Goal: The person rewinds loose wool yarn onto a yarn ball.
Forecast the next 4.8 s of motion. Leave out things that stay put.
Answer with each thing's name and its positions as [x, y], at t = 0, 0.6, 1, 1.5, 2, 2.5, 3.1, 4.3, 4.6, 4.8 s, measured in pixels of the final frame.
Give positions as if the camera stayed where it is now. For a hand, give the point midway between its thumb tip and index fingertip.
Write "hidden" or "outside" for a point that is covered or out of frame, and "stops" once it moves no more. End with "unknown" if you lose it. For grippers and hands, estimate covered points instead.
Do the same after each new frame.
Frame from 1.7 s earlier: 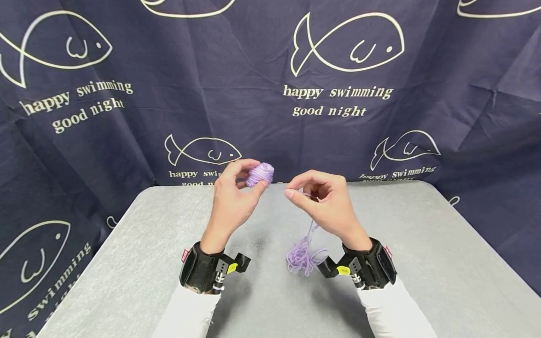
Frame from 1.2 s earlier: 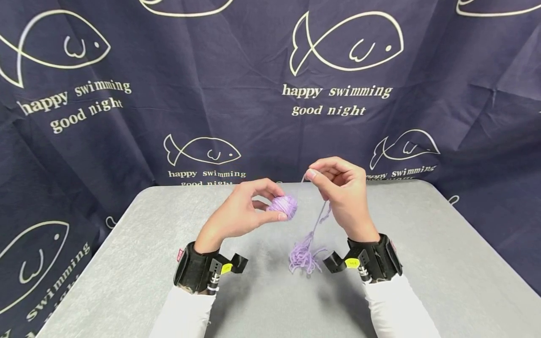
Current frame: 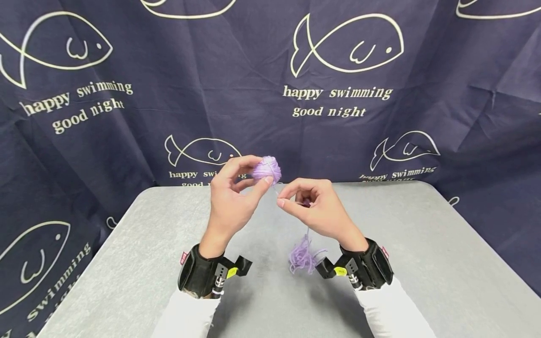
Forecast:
purple yarn ball: [267, 171] [287, 209] [288, 200] [264, 168] [263, 177] [286, 220] [264, 171] [285, 223] [284, 219] [277, 192]
tangle of loose purple yarn: [304, 257] [305, 259] [306, 259] [303, 259] [302, 260] [304, 259] [302, 260] [311, 251] [317, 243] [314, 241]
left hand: [264, 172] [285, 210] [280, 202] [256, 171] [263, 180] [282, 219] [252, 173] [279, 224] [277, 219] [266, 195]
right hand: [278, 202] [301, 178] [294, 183] [278, 197] [282, 194] [303, 174] [281, 192] [307, 173] [301, 172] [291, 181]

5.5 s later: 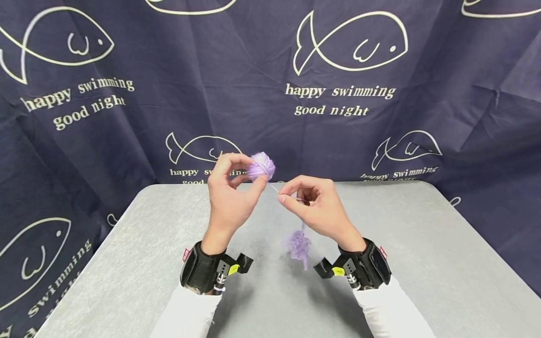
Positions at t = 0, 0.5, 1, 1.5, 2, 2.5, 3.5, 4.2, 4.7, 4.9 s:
purple yarn ball: [260, 168] [275, 203] [288, 225] [279, 180] [268, 173] [276, 208] [270, 175] [270, 181] [285, 220] [293, 230]
tangle of loose purple yarn: [299, 246] [313, 218] [303, 250] [303, 251] [303, 250] [303, 251] [304, 249] [304, 250] [315, 244] [317, 237]
left hand: [256, 171] [273, 206] [282, 226] [267, 185] [262, 176] [272, 211] [259, 180] [267, 186] [280, 224] [284, 230]
right hand: [278, 198] [297, 178] [312, 168] [289, 184] [281, 194] [305, 172] [284, 192] [288, 189] [311, 170] [313, 167]

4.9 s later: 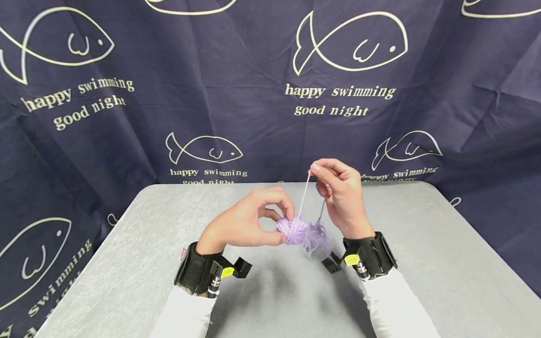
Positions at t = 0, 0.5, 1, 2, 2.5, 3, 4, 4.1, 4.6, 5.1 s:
purple yarn ball: [292, 230] [281, 186] [263, 167] [295, 221] [274, 175] [270, 174] [287, 202] [284, 193] [260, 164] [269, 174]
tangle of loose purple yarn: [316, 238] [314, 237] [302, 240] [315, 228] [302, 238] [297, 256] [305, 244] stops
left hand: [284, 230] [268, 191] [255, 173] [284, 222] [262, 182] [264, 179] [277, 207] [273, 199] [250, 170] [265, 176]
right hand: [312, 168] [291, 182] [280, 197] [305, 171] [281, 198] [282, 194] [292, 182] [288, 187] [275, 203] [281, 196]

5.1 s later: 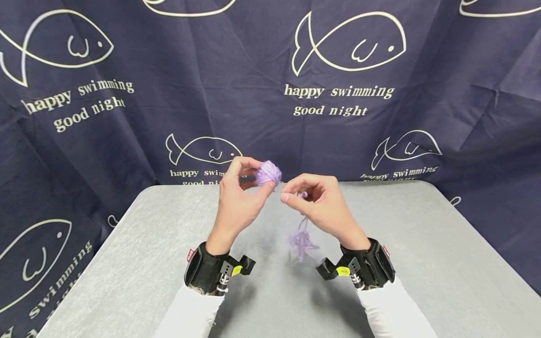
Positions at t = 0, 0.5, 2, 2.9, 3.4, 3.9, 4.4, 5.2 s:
purple yarn ball: [268, 175] [289, 210] [272, 181] [292, 201] [264, 167] [275, 187] [288, 215] [264, 165]
tangle of loose purple yarn: [302, 243] [307, 234] [304, 237] [317, 219] [304, 242] [306, 241] [314, 231] [304, 233]
left hand: [264, 176] [286, 212] [268, 185] [281, 203] [258, 170] [270, 189] [282, 217] [253, 167]
right hand: [280, 196] [299, 178] [288, 188] [294, 179] [280, 199] [288, 191] [298, 179] [284, 192]

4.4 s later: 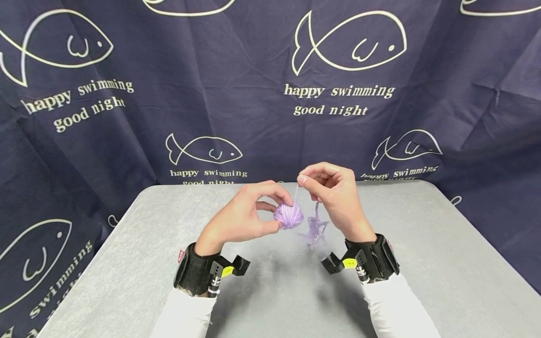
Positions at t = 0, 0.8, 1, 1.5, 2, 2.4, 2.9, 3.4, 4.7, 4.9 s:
purple yarn ball: [288, 215] [264, 165] [257, 160] [269, 191] [286, 223] [287, 200] [269, 170] [269, 182] [289, 224] [288, 210]
tangle of loose purple yarn: [314, 231] [304, 233] [298, 237] [314, 223] [318, 213] [316, 219] [315, 224] [309, 220] [320, 212] [319, 211]
left hand: [282, 217] [253, 167] [248, 163] [265, 192] [278, 223] [276, 205] [262, 175] [263, 184] [281, 222] [278, 211]
right hand: [298, 179] [284, 192] [281, 195] [295, 182] [313, 166] [293, 185] [282, 200] [288, 190] [314, 166] [309, 168]

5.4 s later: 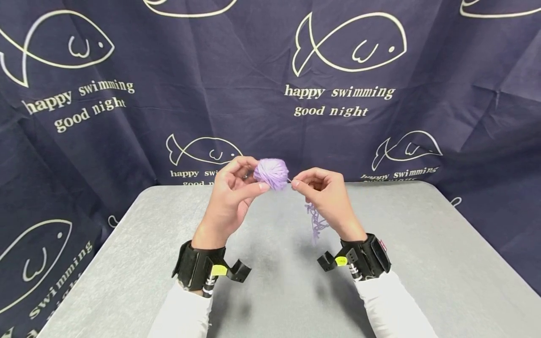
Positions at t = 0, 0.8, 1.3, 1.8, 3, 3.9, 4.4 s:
purple yarn ball: [271, 174] [250, 161] [266, 178] [281, 209] [245, 160] [260, 175] [274, 203]
tangle of loose purple yarn: [316, 220] [311, 233] [314, 225] [320, 221] [306, 227] [320, 231] [326, 226]
left hand: [258, 178] [243, 166] [258, 181] [274, 211] [231, 167] [251, 177] [267, 204]
right hand: [291, 183] [279, 200] [293, 187] [304, 176] [285, 198] [305, 183] [329, 167]

